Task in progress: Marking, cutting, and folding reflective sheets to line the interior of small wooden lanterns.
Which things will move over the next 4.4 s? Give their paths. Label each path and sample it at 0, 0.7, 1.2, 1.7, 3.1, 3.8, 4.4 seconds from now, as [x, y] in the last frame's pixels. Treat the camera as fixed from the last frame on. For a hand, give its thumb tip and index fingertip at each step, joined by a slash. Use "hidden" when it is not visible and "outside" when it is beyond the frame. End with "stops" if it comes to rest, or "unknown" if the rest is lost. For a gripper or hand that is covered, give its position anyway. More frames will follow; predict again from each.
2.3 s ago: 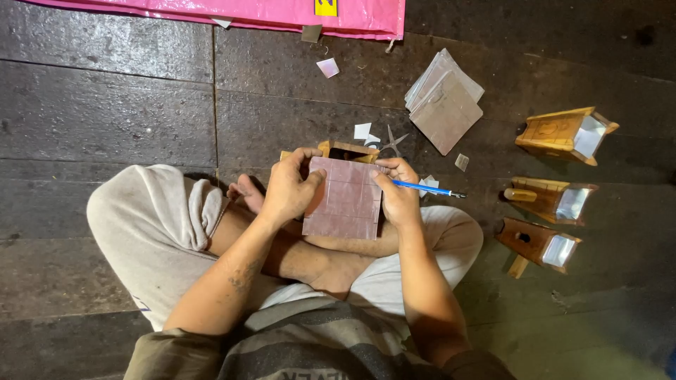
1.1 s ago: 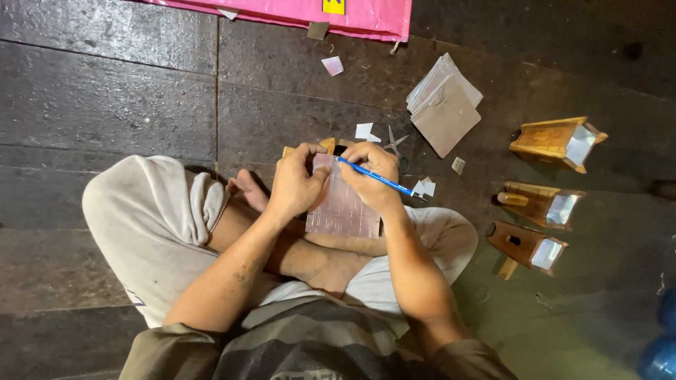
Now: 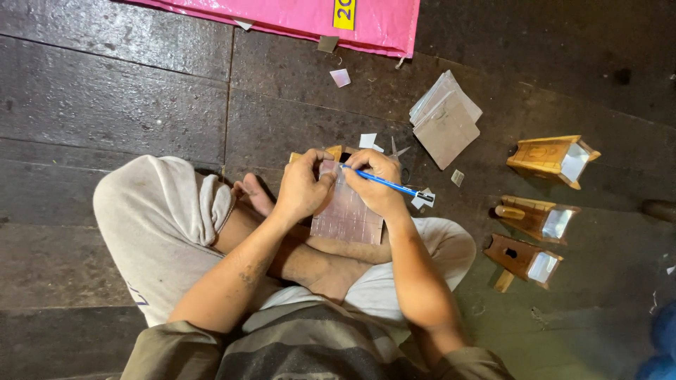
marked reflective sheet: [346, 206] [349, 203] [349, 203] [350, 203] [342, 152] [310, 217] [342, 217]
blue pen: [384, 183] [418, 198] [419, 197] [432, 178] [398, 181] stops
black-handled scissors: [395, 153] [395, 153] [395, 153] [395, 153] [399, 162] [438, 176] [347, 350]
left hand: [332, 175]/[332, 159] [331, 175]/[330, 160] [331, 176]/[330, 160] [331, 175]/[330, 159] [303, 171]/[285, 155] [291, 267]/[249, 216] [317, 260]/[306, 221]
right hand: [344, 169]/[353, 172] [381, 178]/[389, 180] [380, 176]/[387, 178] [406, 176]/[412, 171] [396, 179]/[409, 167] [426, 179]/[434, 171] [357, 353]/[346, 334]

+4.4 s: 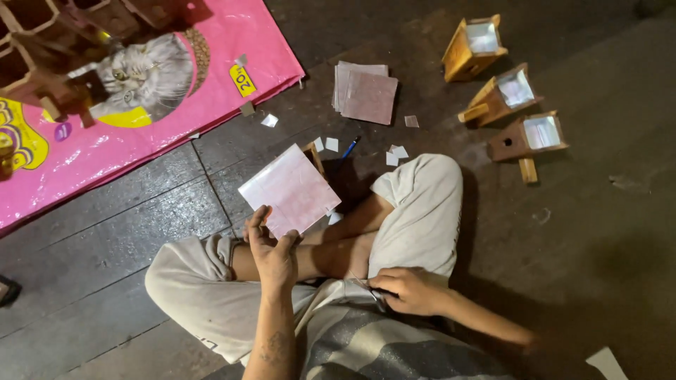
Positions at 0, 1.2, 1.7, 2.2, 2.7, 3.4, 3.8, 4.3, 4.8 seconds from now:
marked reflective sheet: [289, 192] [268, 191] [275, 189] [278, 190] [281, 190] [262, 108] [289, 119] [261, 126] [276, 125]
black-handled scissors: [376, 297] [386, 277] [382, 296] [384, 270] [396, 242] [365, 238] [351, 229] [319, 225] [310, 217]
left hand: [292, 232]/[266, 209] [282, 240]/[244, 215] [286, 237]/[250, 214] [286, 238]/[253, 213] [286, 238]/[255, 211] [260, 186]/[209, 132] [280, 184]/[241, 139] [261, 197]/[215, 154] [275, 201]/[236, 157]
right hand: [387, 295]/[369, 285] [393, 277]/[369, 271] [389, 309]/[368, 283] [385, 269]/[367, 247] [403, 258]/[389, 225] [362, 261]/[353, 232] [339, 256]/[337, 222] [308, 265]/[300, 210] [294, 257]/[288, 205]

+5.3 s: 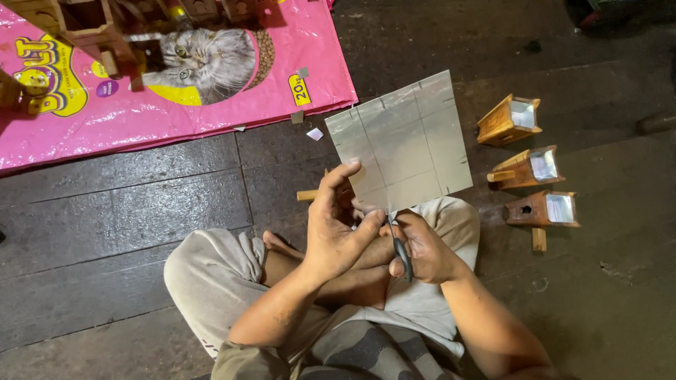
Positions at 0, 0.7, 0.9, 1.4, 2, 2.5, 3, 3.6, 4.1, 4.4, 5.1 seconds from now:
marked reflective sheet: [399, 145] [406, 147] [407, 147] [400, 142] [391, 135] [387, 137] [385, 132] [365, 146] [362, 148] [363, 149] [368, 154]
left hand: [377, 214]/[355, 163] [385, 218]/[361, 168] [385, 218]/[362, 170] [380, 215]/[354, 165] [377, 215]/[348, 167] [373, 216]/[342, 165] [363, 190]/[357, 165] [374, 194]/[368, 166] [381, 198]/[369, 172] [383, 202]/[371, 176] [387, 205]/[377, 178]
right hand: [383, 270]/[369, 225] [384, 264]/[376, 227] [383, 262]/[375, 228] [378, 261]/[373, 232] [366, 256]/[362, 227] [368, 254]/[368, 238] [374, 265]/[371, 231] [375, 250]/[371, 222] [375, 252]/[361, 225] [374, 253]/[361, 220] [379, 258]/[383, 239]

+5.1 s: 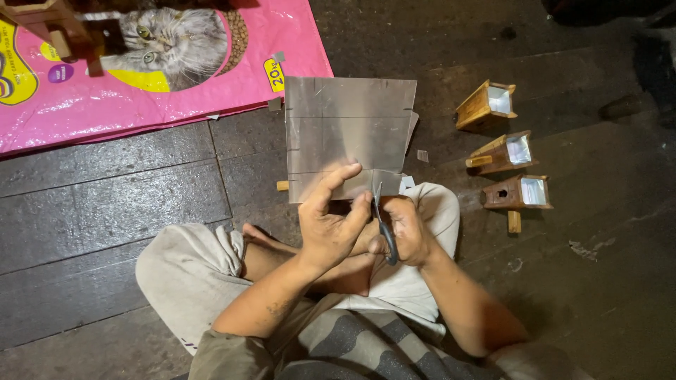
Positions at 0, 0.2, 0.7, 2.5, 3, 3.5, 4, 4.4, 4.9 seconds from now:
marked reflective sheet: [349, 137] [349, 138] [346, 136] [415, 164] [378, 154] [411, 155] [372, 133] [387, 140] [388, 142]
black-handled scissors: [381, 222] [381, 221] [378, 217] hidden hidden [469, 195] [401, 228] [390, 229] [391, 231]
left hand: [369, 190]/[358, 162] [368, 190]/[357, 162] [369, 192]/[355, 162] [399, 206]/[389, 158] [381, 209]/[343, 127] [385, 188]/[370, 150] [358, 187]/[343, 147] [364, 199]/[346, 153] [371, 203]/[351, 156]

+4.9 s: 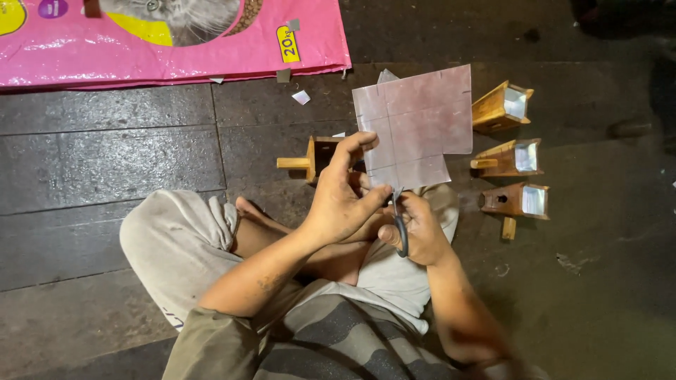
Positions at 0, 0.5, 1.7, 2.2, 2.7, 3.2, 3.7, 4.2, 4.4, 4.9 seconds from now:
marked reflective sheet: [412, 127] [410, 126] [416, 120] [415, 119] [395, 106] [363, 114] [360, 117] [366, 120] [373, 123] [375, 123]
left hand: [383, 189]/[371, 137] [384, 189]/[368, 136] [380, 196]/[364, 138] [382, 199]/[361, 141] [358, 168]/[357, 142] [377, 172]/[371, 151] [379, 177]/[367, 150] [384, 181]/[373, 154] [386, 187]/[377, 156] [389, 192]/[381, 158]
right hand: [378, 229]/[379, 200] [380, 230]/[375, 201] [360, 240]/[369, 210] [360, 239]/[372, 219] [360, 247]/[368, 212] [359, 236]/[363, 204] [359, 238]/[359, 200] [363, 241]/[365, 211] [366, 246]/[373, 217] [353, 238]/[368, 213]

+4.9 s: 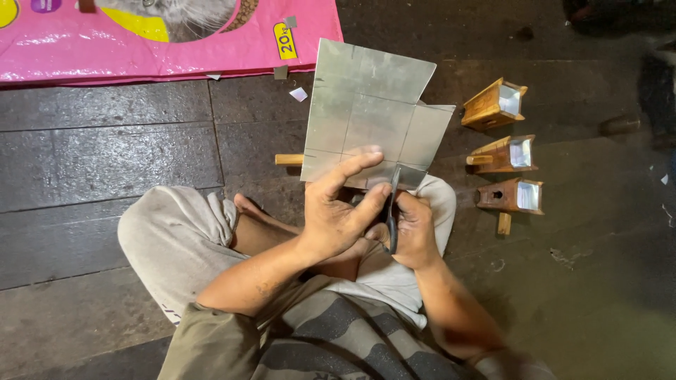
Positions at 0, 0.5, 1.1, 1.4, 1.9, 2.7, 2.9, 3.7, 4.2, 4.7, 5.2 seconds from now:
marked reflective sheet: [374, 116] [369, 116] [389, 124] [413, 126] [397, 102] [396, 117] [396, 119] [398, 120] [400, 119] [397, 116] [397, 113]
black-handled scissors: [392, 209] [391, 207] [439, 202] [495, 184] [439, 183] [391, 207] [389, 207] [390, 212] [388, 211] [386, 206] [385, 206]
left hand: [388, 184]/[381, 150] [387, 183]/[374, 149] [382, 177]/[354, 134] [398, 188]/[385, 150] [366, 156]/[364, 127] [369, 171]/[375, 142] [367, 174]/[374, 142] [376, 180]/[380, 145] [376, 181]/[385, 145] [377, 181]/[383, 140] [376, 183]/[380, 137]
right hand: [352, 231]/[366, 207] [353, 221]/[369, 208] [417, 177]/[468, 171] [451, 167]/[488, 169] [436, 184]/[437, 168] [366, 216]/[368, 188] [362, 216]/[366, 191] [370, 223]/[366, 197] [364, 222]/[366, 198] [358, 219]/[364, 195] [354, 226]/[364, 205]

